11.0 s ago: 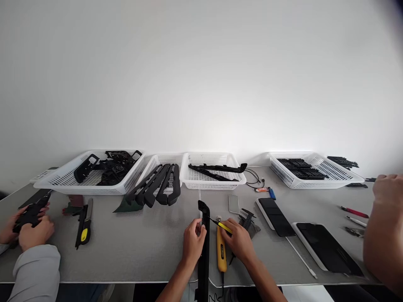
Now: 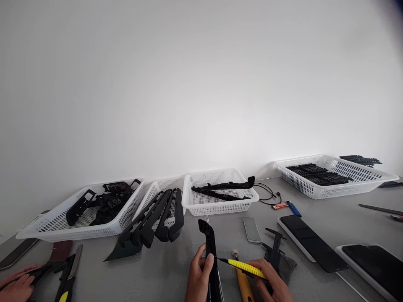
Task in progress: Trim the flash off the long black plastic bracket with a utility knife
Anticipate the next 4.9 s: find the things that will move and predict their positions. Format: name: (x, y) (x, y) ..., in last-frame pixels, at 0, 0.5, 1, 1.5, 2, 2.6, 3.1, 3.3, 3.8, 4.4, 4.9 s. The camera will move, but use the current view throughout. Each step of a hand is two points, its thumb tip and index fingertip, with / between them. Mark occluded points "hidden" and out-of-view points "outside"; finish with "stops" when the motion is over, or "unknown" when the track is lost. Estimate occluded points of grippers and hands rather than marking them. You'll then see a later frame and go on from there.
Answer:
long black plastic bracket: (213, 273) (213, 274) (213, 274) (213, 275) (211, 269) (214, 265) (210, 264) (213, 264) stops
left hand: (209, 250)/(206, 244) (209, 250)/(206, 245) (209, 249)/(205, 244) (205, 251)/(205, 242) (202, 248)/(208, 243) (204, 250)/(204, 237) (202, 248)/(206, 243) (207, 253)/(209, 241) (210, 261)/(209, 239) (212, 255)/(213, 249) (214, 261)/(214, 244)

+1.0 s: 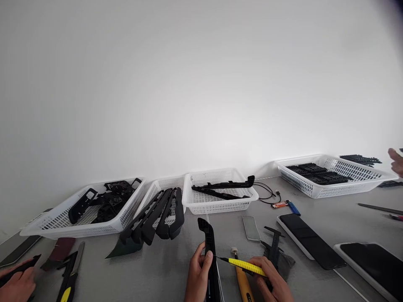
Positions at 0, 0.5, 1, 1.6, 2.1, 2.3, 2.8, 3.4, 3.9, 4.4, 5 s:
long black plastic bracket: (212, 271) (212, 271) (211, 266) (213, 262) (209, 261) (212, 261) (213, 259) (213, 261) (214, 260) stops
left hand: (209, 247)/(205, 242) (205, 249)/(205, 240) (202, 245)/(208, 241) (203, 247)/(204, 235) (202, 245)/(206, 240) (206, 251)/(208, 239) (210, 258)/(208, 237) (211, 252)/(213, 247) (213, 258)/(213, 242) (213, 255)/(212, 237) (214, 254)/(215, 247)

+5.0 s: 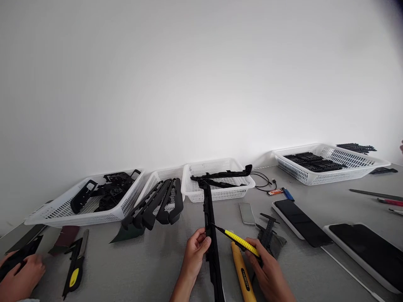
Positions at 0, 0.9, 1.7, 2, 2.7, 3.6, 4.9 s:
long black plastic bracket: (212, 240) (213, 239) (215, 240) (214, 238) (213, 233) (210, 226) (215, 226)
left hand: (211, 236)/(212, 231) (209, 239)/(208, 221) (213, 244)/(211, 223) (211, 238)/(211, 225) (208, 236)/(209, 225) (208, 236)/(207, 224) (214, 241)/(214, 228)

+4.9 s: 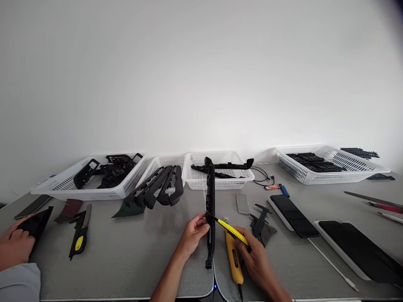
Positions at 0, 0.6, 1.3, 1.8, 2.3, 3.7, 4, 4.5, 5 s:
long black plastic bracket: (211, 211) (210, 207) (210, 207) (210, 201) (209, 201) (205, 198) (205, 197) stops
yellow and black utility knife: (232, 230) (233, 230) (233, 230) (232, 229) (234, 227) (233, 231) (233, 234) (233, 234) (233, 238)
left hand: (210, 224)/(210, 213) (212, 226)/(209, 210) (209, 223)/(208, 211) (211, 227)/(210, 213) (211, 225)/(210, 211) (204, 220)/(205, 208) (204, 220)/(204, 207) (201, 217)/(203, 210) (201, 216)/(203, 211)

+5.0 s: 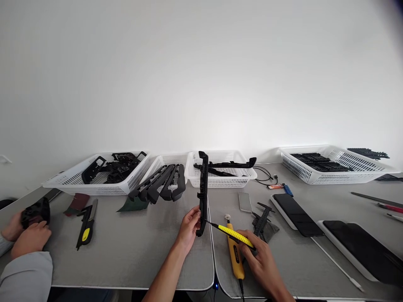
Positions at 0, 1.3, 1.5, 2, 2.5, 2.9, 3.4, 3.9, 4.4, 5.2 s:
long black plastic bracket: (204, 192) (205, 187) (206, 186) (206, 187) (206, 185) (206, 185) (206, 185) (205, 187) (209, 185) (210, 187)
yellow and black utility knife: (234, 234) (234, 232) (234, 233) (234, 233) (235, 232) (235, 233) (234, 234) (235, 235) (240, 231) (243, 230)
left hand: (202, 211)/(204, 207) (204, 212)/(207, 208) (204, 212)/(206, 207) (204, 212)/(207, 208) (205, 211)/(207, 208) (204, 210)/(207, 206) (204, 211)/(207, 208) (202, 205)/(207, 206) (208, 198)/(209, 205) (211, 205)/(212, 207)
right hand: (239, 242)/(232, 235) (238, 238)/(233, 231) (239, 239)/(233, 233) (238, 239)/(233, 233) (239, 238)/(234, 234) (239, 239)/(234, 234) (239, 240)/(234, 234) (241, 240)/(235, 234) (245, 238)/(241, 233) (248, 238)/(244, 233)

